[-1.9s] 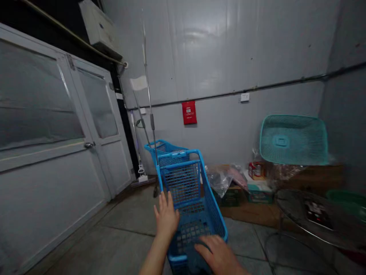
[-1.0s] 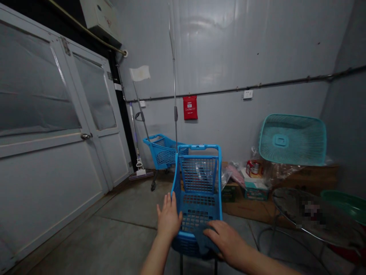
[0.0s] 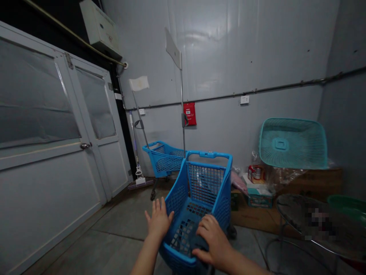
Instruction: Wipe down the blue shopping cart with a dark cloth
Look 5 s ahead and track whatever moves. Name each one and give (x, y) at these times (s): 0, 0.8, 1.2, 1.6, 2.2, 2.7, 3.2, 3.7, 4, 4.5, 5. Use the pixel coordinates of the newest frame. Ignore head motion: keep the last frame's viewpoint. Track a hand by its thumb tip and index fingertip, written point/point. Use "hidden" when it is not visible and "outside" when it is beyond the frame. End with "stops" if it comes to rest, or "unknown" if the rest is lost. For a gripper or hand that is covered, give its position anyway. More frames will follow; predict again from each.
blue shopping cart with flag pole: (199, 205) (202, 212) (202, 212) (201, 211) (202, 213) (200, 212) stops
dark cloth: (200, 241) (226, 189) (192, 239) (229, 183) (228, 188) (216, 202) (183, 247) (201, 225) (219, 193) (187, 235) (216, 199)
right hand: (193, 255)/(197, 237) (225, 188)/(223, 186) (188, 247)/(188, 238) (231, 179)/(229, 177) (228, 177)/(229, 175) (210, 197)/(212, 192) (170, 260)/(178, 236) (197, 225)/(198, 216) (213, 189)/(216, 186) (182, 246)/(185, 223) (211, 198)/(212, 192)

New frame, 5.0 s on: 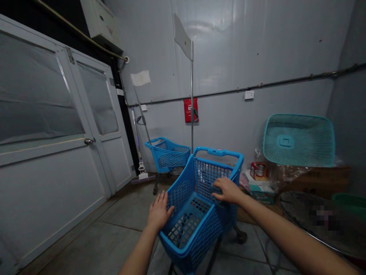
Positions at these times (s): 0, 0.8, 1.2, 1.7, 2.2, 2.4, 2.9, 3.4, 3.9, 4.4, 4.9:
blue shopping cart with flag pole: (201, 206) (200, 203) (195, 204) (190, 203) (182, 203) (182, 204) (182, 201) (179, 205) (179, 204) (187, 200) (191, 199)
dark cloth: (218, 195) (219, 188) (204, 197) (235, 172) (219, 209) (226, 216) (224, 162) (223, 187) (212, 171) (209, 177) (191, 182)
left hand: (171, 205)/(167, 192) (206, 218)/(195, 199) (181, 213)/(175, 197) (174, 208)/(171, 193) (193, 189)/(186, 175) (199, 189)/(193, 174) (196, 192)/(193, 176) (220, 208)/(202, 174) (203, 212)/(194, 177) (187, 192)/(181, 172) (177, 180)/(171, 166)
right hand: (213, 194)/(214, 188) (215, 184)/(218, 183) (206, 204)/(205, 190) (235, 173)/(232, 164) (228, 218)/(214, 200) (235, 224)/(219, 207) (225, 161)/(221, 155) (228, 189)/(218, 178) (209, 169)/(206, 166) (210, 174)/(207, 169) (190, 182)/(189, 175)

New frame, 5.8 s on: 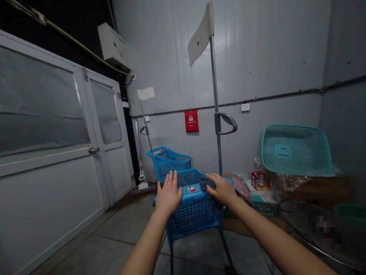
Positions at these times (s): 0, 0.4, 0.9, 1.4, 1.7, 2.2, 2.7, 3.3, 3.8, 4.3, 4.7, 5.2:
blue shopping cart with flag pole: (193, 205) (194, 205) (192, 203) (192, 202) (193, 202) (191, 203) (190, 209) (190, 209) (190, 208) (185, 206) (182, 207) (179, 208)
dark cloth: (208, 186) (222, 182) (215, 181) (193, 184) (214, 178) (220, 183) (215, 204) (218, 184) (212, 157) (224, 179) (198, 201) (186, 213)
left hand: (179, 187)/(176, 172) (180, 187)/(178, 173) (179, 186)/(175, 172) (179, 185)/(177, 170) (179, 185)/(176, 170) (176, 186)/(173, 171) (162, 189)/(165, 174) (207, 197)/(200, 175) (207, 194)/(202, 174) (199, 195)/(195, 173) (186, 189)/(183, 170) (160, 187)/(156, 170)
right hand: (208, 186)/(205, 179) (221, 182)/(219, 177) (215, 180)/(214, 176) (191, 183)/(192, 179) (214, 179)/(212, 174) (220, 184)/(218, 177) (221, 211)/(214, 197) (223, 192)/(214, 189) (216, 161)/(208, 156) (228, 182)/(220, 171) (200, 208)/(196, 198) (188, 214)/(185, 203)

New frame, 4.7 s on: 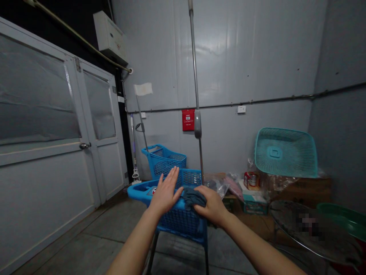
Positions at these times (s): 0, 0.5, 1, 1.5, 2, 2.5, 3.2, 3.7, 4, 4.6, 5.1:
blue shopping cart with flag pole: (177, 205) (174, 206) (177, 202) (177, 205) (190, 210) (195, 212) (195, 212) (198, 210) stops
dark cloth: (194, 199) (181, 211) (174, 194) (178, 192) (221, 198) (203, 204) (205, 207) (172, 201) (184, 203) (191, 202) (191, 205)
left hand: (182, 187)/(180, 168) (156, 184)/(153, 168) (167, 186)/(161, 168) (167, 186)/(161, 168) (159, 185)/(154, 169) (166, 182)/(161, 168) (164, 184)/(160, 169) (166, 183)/(162, 168) (165, 183)/(161, 168) (169, 181)/(164, 167) (165, 181)/(162, 167)
right hand: (196, 206)/(192, 196) (184, 211)/(181, 201) (172, 187)/(168, 187) (180, 189)/(179, 190) (222, 199)/(221, 196) (202, 207)/(202, 197) (209, 213)/(204, 201) (168, 206)/(170, 193) (183, 208)/(184, 197) (190, 205)/(190, 197) (191, 210)/(191, 199)

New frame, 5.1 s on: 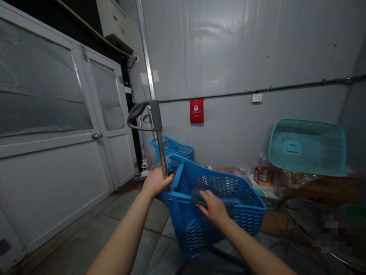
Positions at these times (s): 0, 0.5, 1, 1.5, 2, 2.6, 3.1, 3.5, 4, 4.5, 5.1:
blue shopping cart with flag pole: (207, 205) (207, 206) (208, 206) (207, 205) (203, 204) (204, 202) (202, 204) (202, 203) (190, 207) (193, 205) (201, 205)
dark cloth: (199, 199) (250, 202) (178, 193) (228, 203) (247, 204) (215, 227) (245, 240) (239, 226) (206, 242) (207, 206) (202, 215)
left hand: (172, 174)/(169, 159) (172, 173)/(168, 157) (171, 173)/(168, 158) (171, 173)/(167, 158) (169, 170)/(160, 156) (209, 193)/(202, 179) (200, 198)/(198, 182) (201, 203)/(197, 187) (174, 207)/(173, 191) (175, 206)/(174, 189) (180, 203)/(176, 189)
right hand: (199, 204)/(199, 192) (251, 204)/(251, 198) (176, 197)/(179, 186) (230, 207)/(228, 198) (247, 207)/(247, 199) (222, 243)/(216, 222) (262, 248)/(248, 238) (246, 230)/(237, 220) (209, 255)/(208, 242) (211, 208)/(210, 204) (203, 221)/(203, 215)

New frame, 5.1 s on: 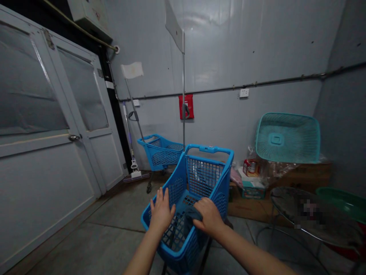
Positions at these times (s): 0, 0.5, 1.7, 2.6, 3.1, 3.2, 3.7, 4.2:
dark cloth: (193, 214) (188, 216) (219, 186) (224, 182) (184, 212) (174, 222) (219, 180) (189, 205)
left hand: (170, 204)/(166, 189) (163, 210)/(157, 198) (162, 205)/(158, 195) (160, 204)/(156, 195) (160, 199)/(156, 193) (160, 199)/(156, 193) (160, 198)/(156, 192) (173, 199)/(169, 189)
right hand: (194, 220)/(194, 214) (194, 226)/(190, 210) (217, 192)/(219, 183) (227, 185)/(224, 177) (183, 216)/(188, 208) (171, 224)/(179, 214) (219, 183)/(221, 180) (189, 205)/(194, 200)

